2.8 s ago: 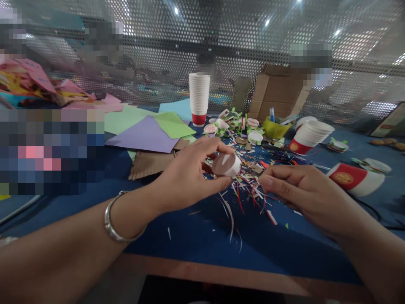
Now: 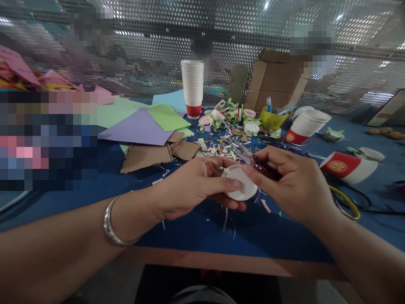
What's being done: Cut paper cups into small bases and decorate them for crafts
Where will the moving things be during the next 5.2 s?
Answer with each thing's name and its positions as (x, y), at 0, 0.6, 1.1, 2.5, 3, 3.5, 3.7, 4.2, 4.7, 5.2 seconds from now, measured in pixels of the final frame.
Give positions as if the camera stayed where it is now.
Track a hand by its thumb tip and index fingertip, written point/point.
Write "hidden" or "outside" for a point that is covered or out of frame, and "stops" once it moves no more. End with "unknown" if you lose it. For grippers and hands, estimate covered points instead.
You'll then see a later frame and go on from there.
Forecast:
small metal snips: (252, 160) (251, 164) (250, 170) (244, 169) (244, 173) (245, 176) (245, 176) (244, 171) (246, 169) (252, 171)
shallow white paper cup base: (240, 183) (234, 180) (230, 186) (228, 175) (229, 178) (227, 188) (227, 190) (224, 190) (228, 192) (229, 192)
left hand: (250, 185)/(249, 177) (233, 185)/(234, 185) (234, 190)/(237, 190) (241, 175)/(231, 173) (242, 179)/(233, 177) (244, 187)/(234, 182) (248, 187)/(234, 182) (249, 183)/(227, 183) (252, 202)/(237, 198) (251, 198)/(238, 197)
right hand: (243, 169)/(250, 173) (241, 173)/(245, 171) (242, 180)/(245, 181) (246, 180)/(255, 190) (246, 183)/(251, 192) (248, 188)/(253, 192) (248, 186)/(258, 195) (247, 181)/(254, 188) (240, 178)/(242, 183) (239, 185)/(243, 186)

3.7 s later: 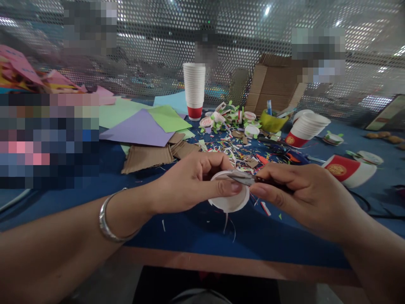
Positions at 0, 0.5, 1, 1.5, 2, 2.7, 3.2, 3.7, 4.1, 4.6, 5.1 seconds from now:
small metal snips: (246, 178) (245, 173) (247, 171) (253, 173) (254, 170) (251, 167) (256, 160) (253, 161) (255, 162) (252, 163) (251, 164)
shallow white paper cup base: (228, 192) (225, 191) (229, 194) (230, 193) (230, 194) (234, 188) (246, 182) (245, 183) (242, 183) (240, 184) (235, 184)
white paper cup base with cut rim: hidden hidden hidden hidden hidden (223, 185) (221, 167) (221, 162) (227, 180) (228, 183) hidden
left hand: (249, 189)/(235, 184) (250, 185)/(228, 185) (253, 204)/(238, 199) (252, 200)/(239, 199) (248, 203)/(245, 186) (246, 219)/(242, 191) (239, 191)/(233, 160) (237, 185)/(231, 152) (244, 206)/(254, 181) (252, 213)/(253, 187) (245, 205)/(251, 183)
right hand: (249, 188)/(259, 197) (248, 183)/(255, 190) (241, 180)/(243, 185) (240, 187)/(243, 188) (245, 181)/(246, 182) (244, 177)/(244, 179) (253, 170)/(255, 174) (252, 173)/(258, 180) (250, 173)/(252, 176) (249, 174)/(250, 177) (246, 174)/(248, 176)

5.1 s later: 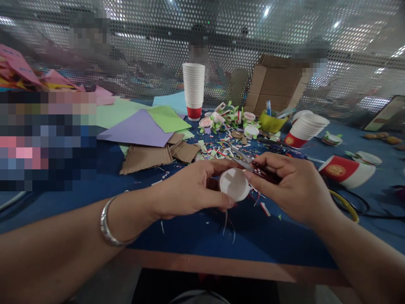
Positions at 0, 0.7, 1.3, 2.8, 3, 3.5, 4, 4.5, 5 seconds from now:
small metal snips: (251, 165) (252, 156) (251, 160) (243, 167) (243, 167) (243, 169) (242, 171) (243, 173) (245, 171)
shallow white paper cup base: (234, 185) (225, 168) (224, 164) (212, 160) (212, 161) (213, 164) (212, 167) (209, 169) (212, 166)
left hand: (244, 206)/(250, 184) (235, 174)/(230, 165) (230, 167)/(221, 162) (222, 165)/(217, 161) (223, 165)/(218, 163) (225, 167)/(219, 166) (226, 171)/(220, 167) (223, 174)/(220, 170) (229, 171)/(221, 163)
right hand: (246, 175)/(248, 176) (246, 166)/(251, 173) (245, 172)/(250, 176) (240, 175)/(251, 189) (241, 174)/(251, 189) (242, 175)/(257, 193) (243, 176)/(254, 195) (243, 180)/(256, 199) (245, 177)/(255, 193)

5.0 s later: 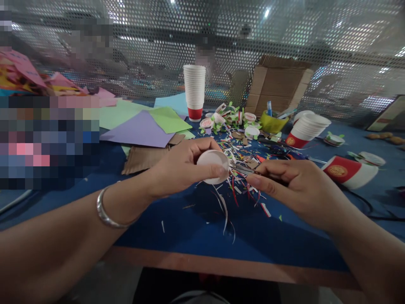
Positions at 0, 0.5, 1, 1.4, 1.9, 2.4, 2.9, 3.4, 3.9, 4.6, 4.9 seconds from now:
shallow white paper cup base: (213, 166) (212, 161) (215, 161) (215, 163) (214, 164) (214, 165) (221, 173) (225, 184) (225, 185) (225, 187) (225, 189)
left hand: (229, 171)/(222, 163) (227, 167)/(220, 161) (230, 166)/(221, 162) (226, 166)/(218, 163) (229, 170)/(219, 165) (234, 167)/(220, 159) (242, 175)/(216, 167) (243, 178)/(214, 176) (243, 178)/(214, 177) stops

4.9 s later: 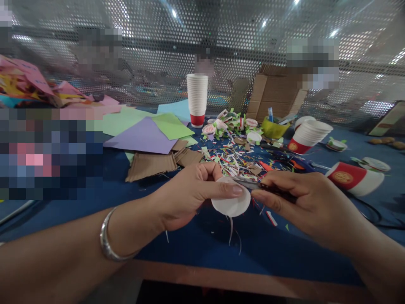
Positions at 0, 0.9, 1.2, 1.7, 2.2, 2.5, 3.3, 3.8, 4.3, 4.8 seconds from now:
small metal snips: (251, 182) (250, 185) (248, 185) (245, 188) (247, 190) (246, 190) (248, 189) (246, 191) (246, 194) (248, 195)
shallow white paper cup base: (231, 198) (232, 202) (231, 201) (232, 204) (233, 206) (232, 207) (231, 206) (228, 209) (231, 212) (231, 214)
left hand: (249, 190)/(217, 187) (256, 197)/(218, 188) (256, 196)/(219, 188) (254, 201)/(222, 191) (255, 204)/(222, 192) (257, 204)/(220, 190) (258, 203)/(220, 189) (258, 207)/(221, 191) (258, 212)/(222, 193) (261, 212)/(222, 194)
right hand: (252, 192)/(266, 205) (252, 195)/(266, 207) (248, 194)/(261, 206) (248, 198)/(256, 207) (250, 199)/(260, 209) (248, 201)/(260, 211) (252, 198)/(259, 208) (251, 200)/(267, 214) (249, 203)/(261, 213) (250, 203)/(260, 214)

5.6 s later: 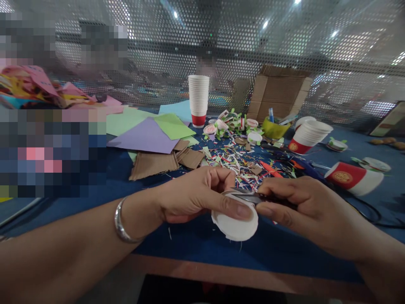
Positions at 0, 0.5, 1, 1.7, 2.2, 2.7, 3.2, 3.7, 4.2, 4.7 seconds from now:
small metal snips: (252, 198) (261, 180) (262, 180) (275, 158) (251, 172) (264, 172) (264, 171) (259, 171) stops
shallow white paper cup base: (235, 216) (238, 212) (235, 207) (228, 203) (232, 186) (241, 186) (247, 184) (241, 187) stops
white paper cup base with cut rim: hidden hidden hidden hidden hidden hidden (240, 181) (222, 154) (229, 164) (228, 166)
left hand: (263, 218)/(225, 194) (266, 214)/(234, 195) (258, 196)/(241, 191) (250, 197)/(239, 191) (245, 181)/(238, 171) (248, 170)/(249, 170) (246, 165)/(245, 169) (219, 138)/(224, 145) (230, 152)/(232, 152) (234, 152)/(232, 158)
right hand: (252, 208)/(266, 218) (249, 196)/(254, 198) (248, 192)/(252, 197) (260, 174)/(272, 185) (245, 183)/(248, 187) (253, 179)/(257, 184) (253, 178)/(259, 186) (251, 180)/(256, 189) (251, 170)/(253, 183) (248, 172)/(258, 189)

